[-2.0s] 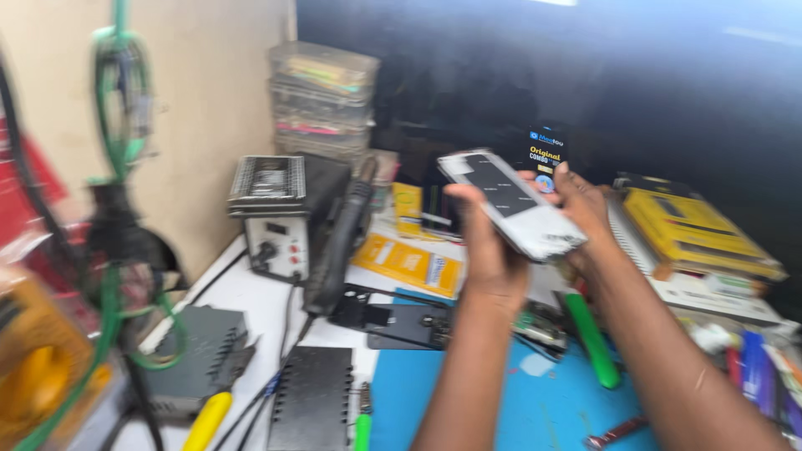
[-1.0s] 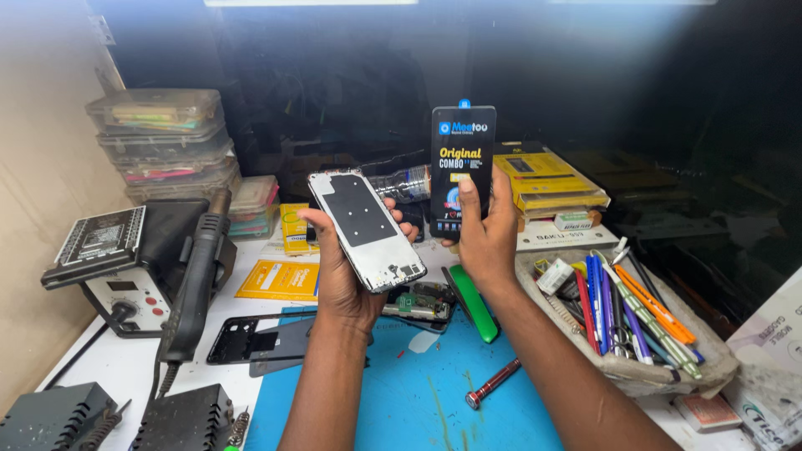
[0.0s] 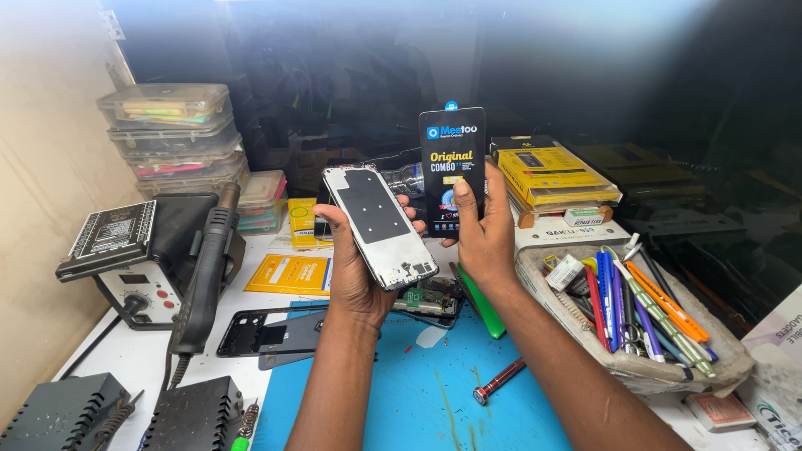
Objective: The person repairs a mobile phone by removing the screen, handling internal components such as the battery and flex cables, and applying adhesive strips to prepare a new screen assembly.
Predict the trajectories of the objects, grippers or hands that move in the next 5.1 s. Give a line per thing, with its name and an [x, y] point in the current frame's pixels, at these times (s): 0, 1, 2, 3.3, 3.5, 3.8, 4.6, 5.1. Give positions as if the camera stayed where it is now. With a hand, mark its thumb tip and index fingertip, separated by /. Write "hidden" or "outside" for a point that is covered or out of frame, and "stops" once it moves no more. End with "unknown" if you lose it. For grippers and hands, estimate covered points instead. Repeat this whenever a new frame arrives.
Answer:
phone chassis with battery: [380, 225] [366, 226] [364, 228] [358, 225] [360, 226] [361, 225] [370, 231] [375, 231]
black Meetoo replacement screen: [454, 172] [462, 170] [400, 205] [394, 219] [394, 220] stops
left hand: [321, 207]/[393, 195] [305, 213]/[381, 194] [338, 216]/[388, 201] [339, 216]/[390, 209] [344, 216]/[392, 210] [346, 216]/[392, 211] [353, 215]/[398, 209] [357, 215]/[396, 216]
right hand: [462, 183]/[467, 160] [475, 167]/[467, 154] [418, 218]/[413, 195] [408, 229]/[406, 210] [410, 228]/[407, 210] [408, 231]/[406, 210] stops

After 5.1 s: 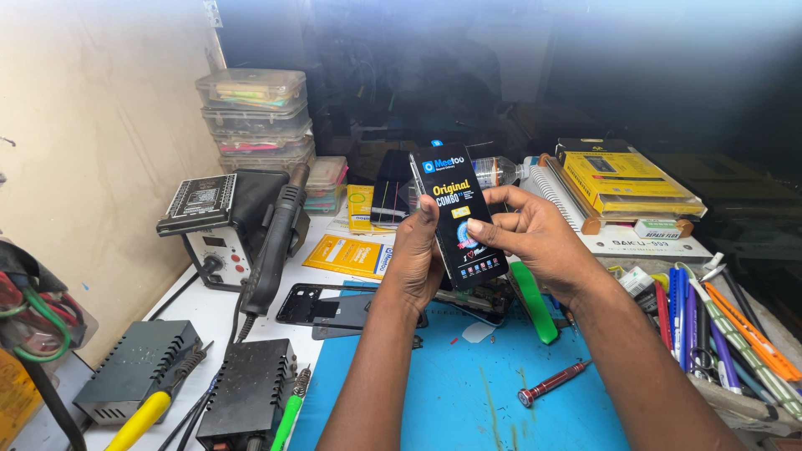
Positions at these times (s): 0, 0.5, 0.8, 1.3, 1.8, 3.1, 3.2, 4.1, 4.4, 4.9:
phone chassis with battery: [441, 219] [442, 219] [440, 219] [435, 220] [432, 220] [467, 263] [475, 273] stops
black Meetoo replacement screen: [460, 215] [460, 215] [460, 213] [454, 215] [448, 216] [471, 262] [478, 273] stops
left hand: [427, 201]/[461, 207] [427, 201]/[462, 206] [426, 200]/[462, 208] [422, 199]/[463, 205] [415, 198]/[459, 202] [433, 270]/[498, 231] [439, 278]/[505, 237] [447, 282]/[511, 237] [445, 281]/[511, 243] [446, 281]/[511, 246]
right hand: [474, 226]/[471, 208] [475, 227]/[476, 201] [473, 226]/[480, 200] [468, 231]/[472, 205] [460, 235]/[469, 198] [485, 232]/[500, 176] [488, 231]/[495, 183] [492, 240]/[492, 226] stops

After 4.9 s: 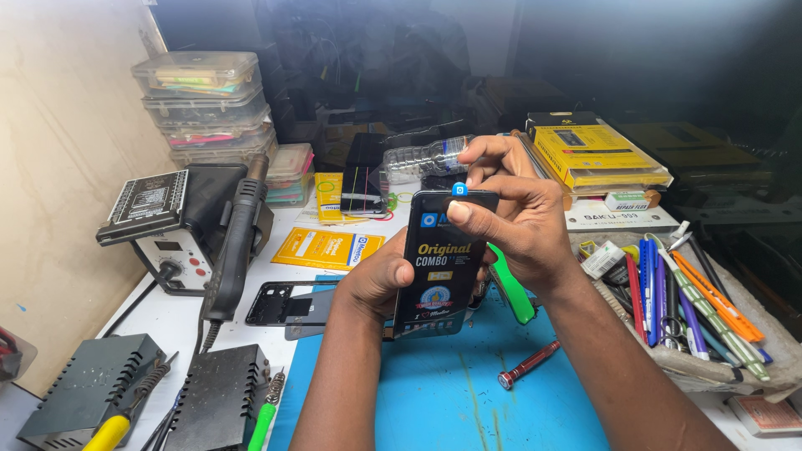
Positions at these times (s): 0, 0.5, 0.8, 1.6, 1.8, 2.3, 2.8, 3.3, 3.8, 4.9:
phone chassis with battery: [442, 262] [439, 257] [393, 212] [381, 207] [382, 205] [389, 206] [391, 207] [406, 210] [418, 197] [483, 185]
black Meetoo replacement screen: [445, 262] [441, 256] [395, 208] [381, 202] [382, 200] [389, 201] [390, 202] [406, 207] [418, 192] hidden
left hand: [407, 273]/[477, 228] [416, 254]/[473, 226] [354, 180]/[421, 180] [328, 169]/[389, 165] [331, 169]/[390, 166] [336, 170]/[395, 169] [340, 169]/[400, 170] [353, 169]/[418, 174] [347, 174]/[431, 171] [361, 175]/[378, 225]
right hand: [457, 218]/[455, 212] [462, 198]/[451, 167] [440, 265]/[441, 154] [411, 242]/[397, 224] [414, 239]/[399, 222] [410, 242]/[403, 215] [421, 231]/[406, 217] [419, 236]/[409, 213] [426, 224]/[422, 197] [490, 156]/[474, 159]

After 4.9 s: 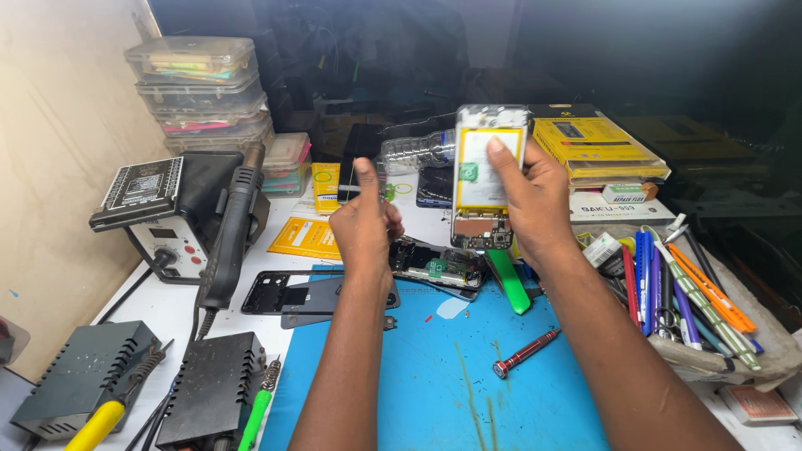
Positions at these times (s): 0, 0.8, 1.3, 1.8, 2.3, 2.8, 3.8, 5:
phone chassis with battery: [486, 177] [456, 203] [444, 204] [444, 206] [447, 188] [424, 201] [449, 231] [432, 213]
black Meetoo replacement screen: hidden hidden hidden hidden [447, 180] [424, 194] [451, 227] [432, 212]
thin grey pry pick: [451, 308] [451, 308] [451, 308] [451, 308] [451, 308] [451, 308] [451, 308] [492, 152]
left hand: [363, 165]/[379, 216] [447, 194]/[442, 181] [433, 191]/[430, 178] [435, 192]/[429, 181] [389, 169]/[417, 196] [401, 188]/[395, 190] [451, 230]/[448, 208] [437, 187]/[430, 181]
right hand: [494, 148]/[478, 150] [457, 174]/[447, 177] [444, 193]/[446, 168] [445, 194]/[442, 179] [466, 185]/[460, 175] [484, 157]/[475, 147] [457, 206]/[490, 137] [506, 155]/[505, 139]

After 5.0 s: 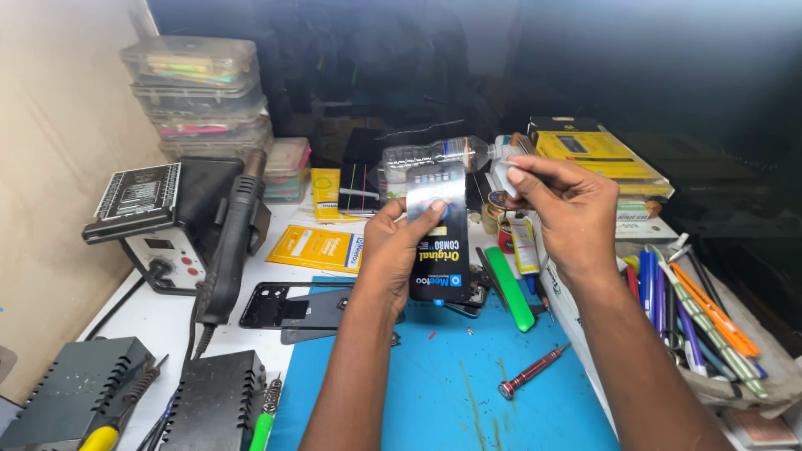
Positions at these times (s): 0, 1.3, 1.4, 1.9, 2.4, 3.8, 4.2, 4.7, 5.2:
phone chassis with battery: [437, 232] [457, 252] [457, 253] [457, 253] [457, 252] [449, 241] [446, 237] [440, 233] [410, 224]
black Meetoo replacement screen: [437, 231] [457, 250] [457, 251] [457, 251] [457, 250] [449, 239] [446, 235] [440, 231] [410, 222]
thin grey pry pick: [505, 177] [503, 191] [505, 189] [504, 189] [499, 194] [479, 210] [473, 215] stops
left hand: [443, 206]/[435, 198] [469, 226]/[463, 217] [469, 227]/[464, 220] [469, 227]/[465, 221] [469, 224]/[464, 218] [457, 214]/[456, 214] [450, 210]/[451, 212] [442, 206]/[444, 208] [408, 194]/[405, 196]
right hand: [514, 175]/[513, 159] [512, 187]/[510, 181] [519, 184]/[515, 177] [518, 185]/[514, 180] [512, 190]/[508, 187] [497, 203]/[487, 200] [493, 207]/[482, 204] [480, 213]/[474, 209] [481, 216]/[480, 208]

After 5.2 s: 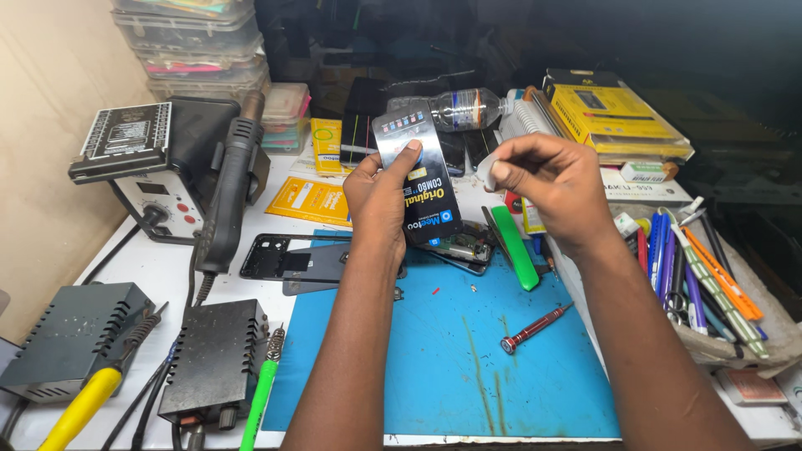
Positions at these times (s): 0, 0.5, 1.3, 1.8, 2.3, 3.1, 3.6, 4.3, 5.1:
phone chassis with battery: [417, 177] [410, 172] [437, 185] [438, 186] [441, 187] [438, 187] [431, 185] [430, 184] [474, 192]
black Meetoo replacement screen: [417, 174] [410, 169] [437, 182] [438, 183] [441, 185] [438, 185] [431, 183] [430, 182] [475, 190]
thin grey pry pick: [487, 172] [470, 240] [481, 202] [476, 210] [474, 211] [475, 210] [467, 221] [507, 194] [549, 148]
left hand: [417, 143]/[412, 146] [408, 141]/[399, 142] [439, 155]/[437, 156] [442, 155]/[440, 158] [445, 157]/[442, 162] [441, 159]/[438, 162] [430, 155]/[429, 157] [435, 156]/[429, 158] [489, 182]/[475, 172]
right hand: [495, 169]/[494, 162] [481, 240]/[477, 233] [487, 203]/[488, 191] [483, 206]/[484, 196] [480, 206]/[481, 201] [482, 203]/[482, 199] [479, 212]/[474, 209] [513, 187]/[513, 180] [556, 159]/[554, 153]

